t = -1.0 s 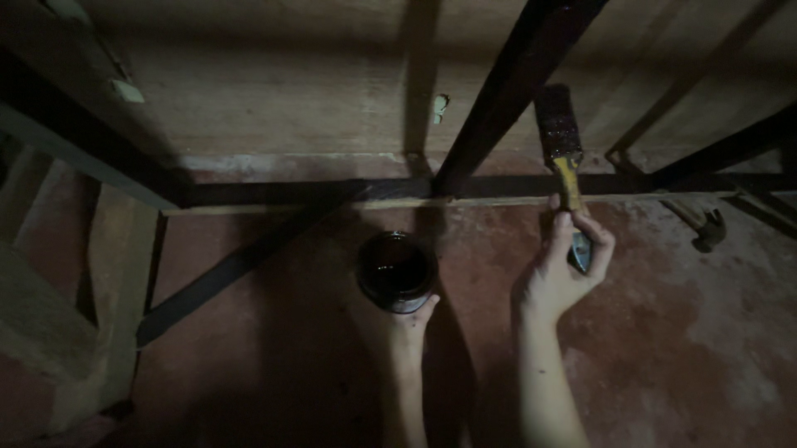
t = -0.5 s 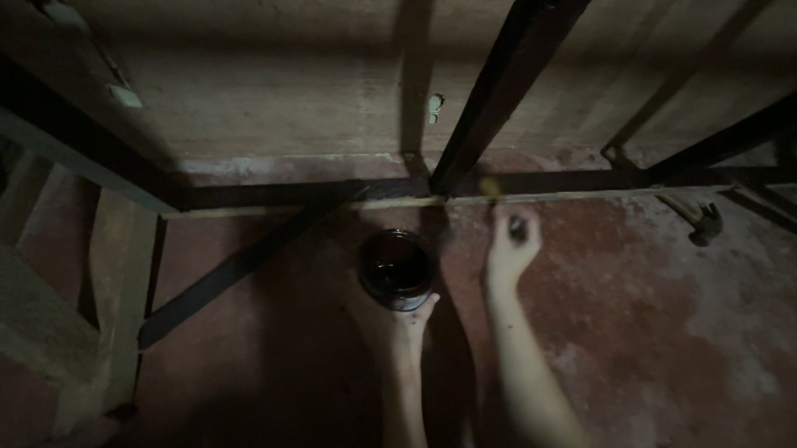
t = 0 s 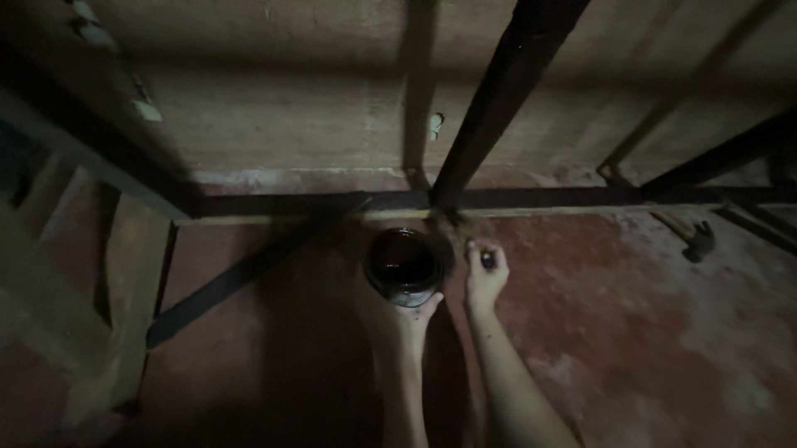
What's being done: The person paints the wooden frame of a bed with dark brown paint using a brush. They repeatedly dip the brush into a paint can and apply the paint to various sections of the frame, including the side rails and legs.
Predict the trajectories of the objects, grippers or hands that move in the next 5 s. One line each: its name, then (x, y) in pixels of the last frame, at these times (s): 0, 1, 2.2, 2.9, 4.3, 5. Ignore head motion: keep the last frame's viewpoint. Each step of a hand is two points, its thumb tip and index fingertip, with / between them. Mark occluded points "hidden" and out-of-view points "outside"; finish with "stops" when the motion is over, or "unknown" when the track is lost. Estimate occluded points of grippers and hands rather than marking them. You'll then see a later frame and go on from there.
paintbrush with yellow handle: (464, 233) (505, 171) (593, 106) (570, 160) (466, 239) (467, 250)
open can of dark brown paint: (403, 266) (412, 256) (441, 247) (393, 269) (365, 303) (360, 310)
left hand: (441, 293)/(375, 256) (452, 288)/(372, 248) (478, 289)/(391, 228) (428, 299)/(354, 264) (401, 330)/(330, 298) (396, 336)/(333, 303)
right hand: (474, 243)/(476, 245) (511, 183)/(515, 187) (597, 141)/(600, 144) (559, 196)/(572, 195) (478, 247)/(480, 246) (478, 259)/(481, 258)

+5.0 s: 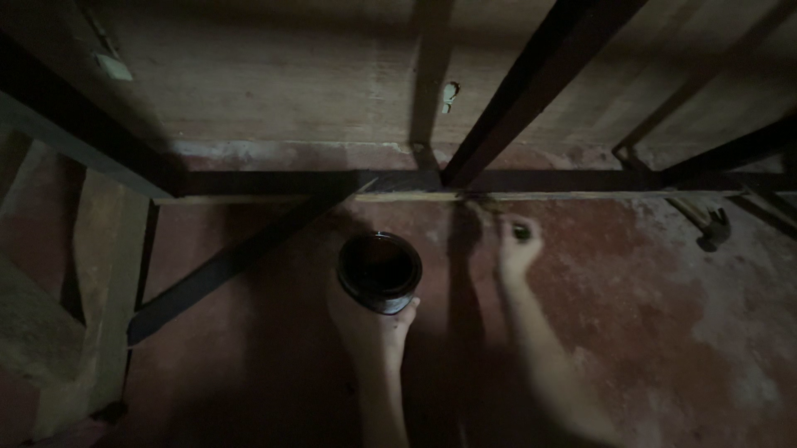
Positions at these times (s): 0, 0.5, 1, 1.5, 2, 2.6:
paintbrush with yellow handle: (491, 209) (441, 209) (434, 203) (452, 197) (423, 194) (405, 186)
open can of dark brown paint: (379, 271) (380, 273) (375, 281) (359, 282) (367, 282) (367, 275)
left hand: (420, 300)/(348, 263) (417, 301)/(336, 269) (414, 304)/(342, 283) (398, 302)/(319, 292) (406, 302)/(325, 292) (405, 296)/(336, 278)
right hand: (504, 219)/(507, 218) (453, 220)/(455, 220) (433, 213)/(435, 216) (454, 210)/(460, 214) (434, 204)/(438, 207) (418, 186)/(422, 187)

